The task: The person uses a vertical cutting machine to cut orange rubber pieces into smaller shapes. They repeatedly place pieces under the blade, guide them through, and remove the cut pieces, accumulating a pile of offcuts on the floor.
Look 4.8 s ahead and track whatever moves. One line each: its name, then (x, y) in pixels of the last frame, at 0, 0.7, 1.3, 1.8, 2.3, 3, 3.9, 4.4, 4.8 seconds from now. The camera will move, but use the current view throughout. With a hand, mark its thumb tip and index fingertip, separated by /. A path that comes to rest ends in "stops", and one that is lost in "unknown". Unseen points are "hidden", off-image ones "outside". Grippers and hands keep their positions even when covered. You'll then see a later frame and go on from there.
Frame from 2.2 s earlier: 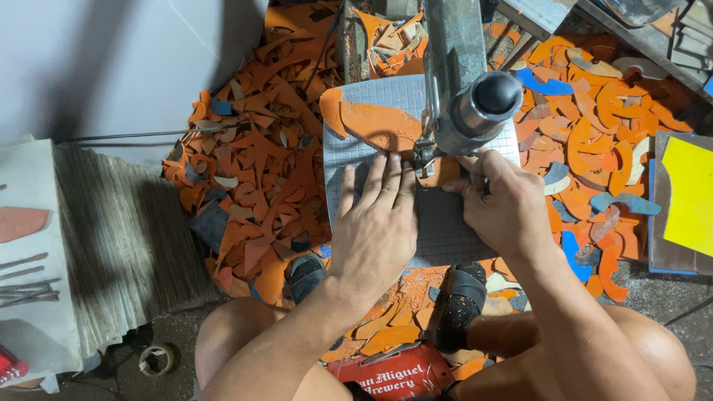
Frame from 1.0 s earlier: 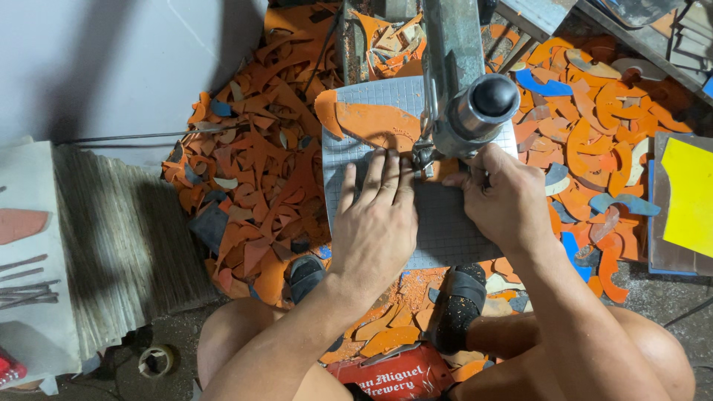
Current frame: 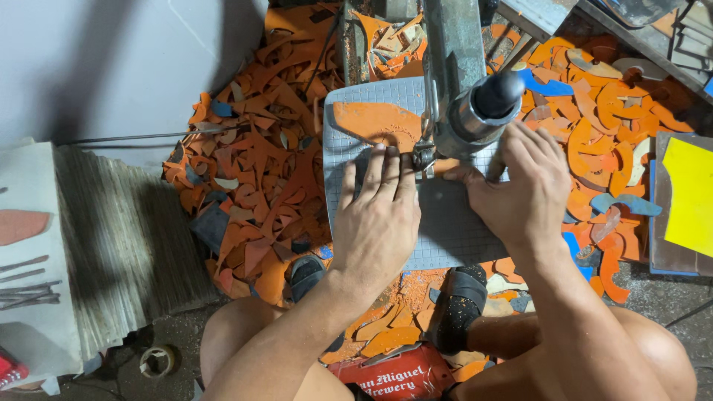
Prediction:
curved orange rubber piece: (390, 129) (392, 131) (391, 130) (392, 126) (394, 109) (398, 90) hidden hidden hidden
small orange rubber offcut: hidden hidden hidden hidden hidden (411, 123) (412, 146) (394, 156) (402, 158)
left hand: (412, 196)/(401, 162) (413, 196)/(401, 164) (415, 194)/(400, 163) (414, 191)/(398, 158) (407, 185)/(406, 154) (389, 148)/(389, 145) (399, 139)/(397, 138) (386, 169)/(377, 154) (387, 150)/(403, 152)
right hand: (464, 173)/(493, 150) (464, 170)/(506, 190) (471, 170)/(504, 188) (465, 165)/(504, 186) (475, 150)/(492, 165) (472, 123)/(474, 82) (652, 150)/(667, 159) (626, 175)/(642, 176) (597, 194)/(614, 192)

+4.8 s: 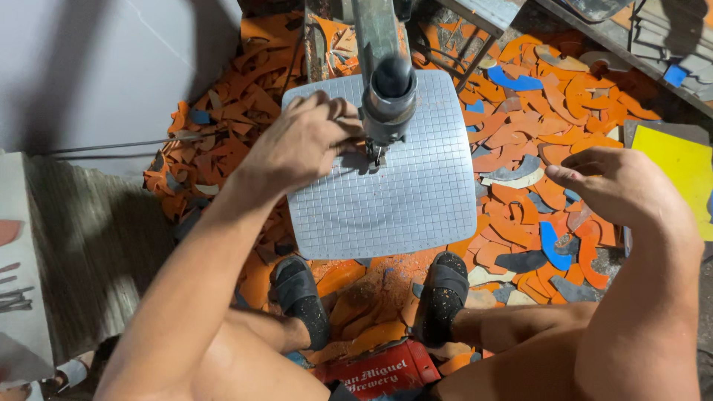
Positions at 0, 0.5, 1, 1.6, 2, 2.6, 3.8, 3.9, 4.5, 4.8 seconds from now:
curved orange rubber piece: hidden hidden hidden hidden (400, 315) (384, 325) (352, 214) (361, 212) (400, 208) (412, 180)
small orange rubber offcut: (356, 144) (333, 155) (327, 139) hidden hidden hidden hidden hidden hidden hidden
left hand: (342, 137)/(357, 138) (327, 154)/(330, 146) (288, 134)/(337, 129) (202, 224)/(184, 217) (293, 260)/(290, 250) (263, 242)/(255, 232) (326, 231)/(322, 201) (336, 247)/(330, 202) (347, 234)/(336, 170) (342, 209)/(340, 194)
right hand: (549, 171)/(568, 169) (555, 192)/(575, 188) (480, 207)/(488, 205) (421, 287)/(421, 280) (408, 323)/(408, 309) (365, 318)/(357, 301) (392, 239)/(382, 218) (422, 231)/(418, 205) (443, 223)/(468, 201) (390, 247)/(379, 235)

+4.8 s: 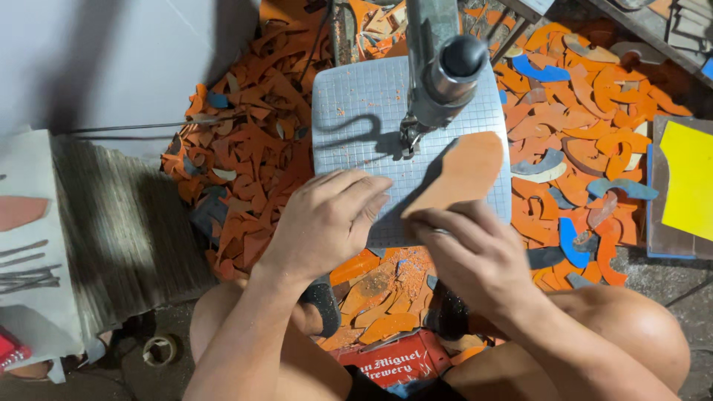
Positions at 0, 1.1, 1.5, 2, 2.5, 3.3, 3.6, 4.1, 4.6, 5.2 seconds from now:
curved orange rubber piece: (460, 176) (434, 177) (431, 176) (432, 175) (429, 166) (428, 164) (427, 163) (423, 164) (424, 161) (423, 158)
left hand: (388, 203)/(386, 187) (405, 211)/(397, 183) (404, 209)/(394, 185) (400, 202)/(391, 183) (385, 182)/(386, 165) (375, 156)/(385, 139) (374, 147)/(383, 132) (406, 214)/(370, 167) (428, 196)/(378, 153) (425, 183)/(374, 140)
right hand: (432, 244)/(424, 231) (483, 185)/(471, 158) (477, 183)/(467, 156) (474, 182)/(465, 153) (463, 187)/(461, 162) (445, 188)/(455, 168) (441, 185)/(454, 168) (479, 196)/(463, 166) (482, 195)/(467, 172) (461, 198)/(461, 179)

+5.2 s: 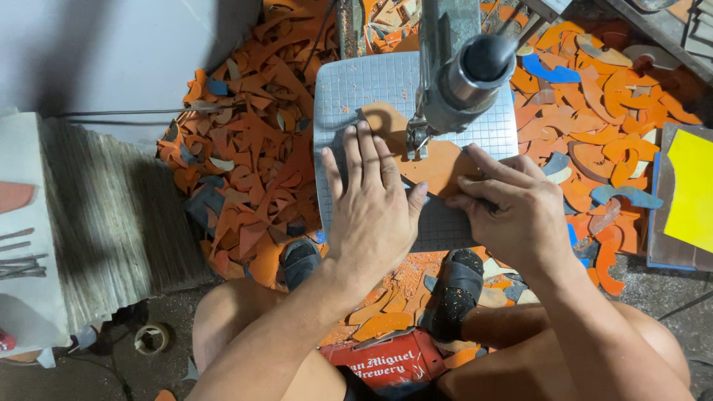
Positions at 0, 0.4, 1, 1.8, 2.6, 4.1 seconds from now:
left hand: (424, 185)/(374, 140) (414, 180)/(374, 129) (406, 169)/(380, 116) (423, 202)/(388, 145) (413, 192)/(396, 138) (431, 205)/(393, 153)
right hand: (461, 201)/(462, 182) (450, 205)/(451, 188) (432, 212)/(440, 194) (461, 212)/(454, 174) (447, 212)/(446, 184) (448, 197)/(451, 130)

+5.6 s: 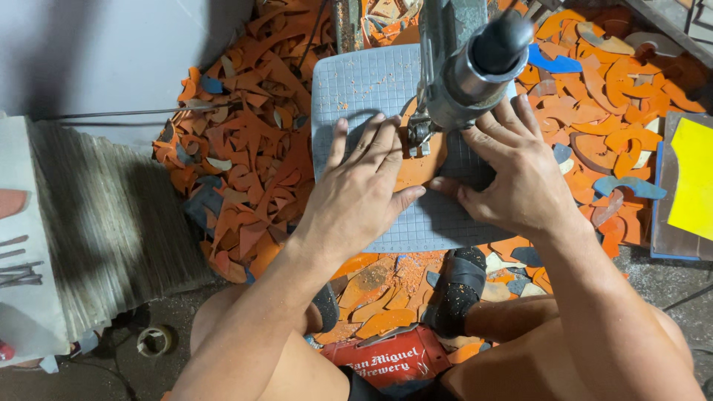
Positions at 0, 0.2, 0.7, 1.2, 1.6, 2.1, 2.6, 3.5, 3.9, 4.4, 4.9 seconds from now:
curved orange rubber piece: (423, 145) (423, 143) (425, 140) (422, 136) (422, 131) (423, 128) (420, 124) (412, 119) (411, 117) stops
left hand: (420, 193)/(395, 135) (421, 192)/(395, 134) (421, 188)/(398, 130) (417, 181)/(403, 133) (410, 179)/(398, 130) (410, 175)/(401, 124) (406, 164)/(396, 119) (400, 164)/(389, 154) (384, 153)/(390, 148) (400, 158)/(394, 146) (384, 136)/(391, 133)
right hand: (450, 184)/(457, 124) (442, 182)/(459, 129) (434, 178)/(453, 120) (430, 176)/(458, 127) (429, 175)/(459, 116) (426, 172)/(462, 124) (429, 171)/(467, 119) (464, 129)/(459, 109) (472, 122)/(469, 106) (475, 117)/(473, 104) (479, 115)/(470, 100)

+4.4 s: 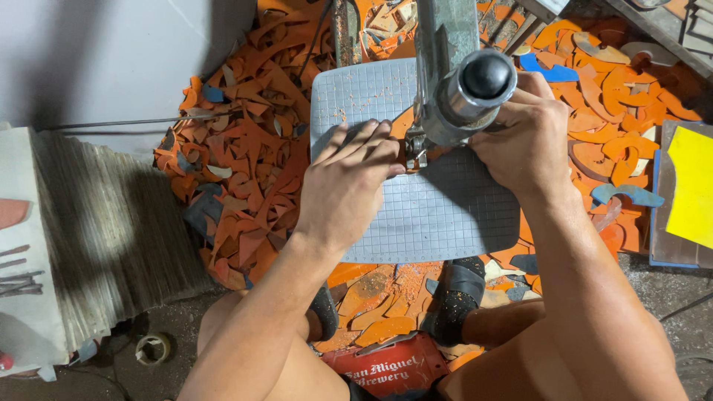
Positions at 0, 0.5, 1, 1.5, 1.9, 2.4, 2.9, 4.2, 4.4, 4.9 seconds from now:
curved orange rubber piece: (409, 124) (408, 122) (408, 118) (407, 115) (407, 111) (408, 103) (399, 59) (364, 113) (356, 108) (345, 152)
left hand: (398, 166)/(392, 154) (382, 145)/(389, 142) (388, 144)/(393, 143) (392, 140)/(394, 145) (367, 124)/(391, 133) (380, 123)/(403, 121) (368, 71)/(395, 73) (330, 136)/(314, 121) (328, 138)/(316, 112) (314, 185)/(302, 150)
right hand: (471, 125)/(468, 113) (475, 124)/(466, 110) (475, 121)/(469, 109) (468, 122)/(465, 104) (473, 120)/(472, 106) (447, 147)/(439, 126) (446, 110)/(456, 61) (451, 148)/(440, 130) (431, 168)/(432, 149) (436, 179)/(443, 166)

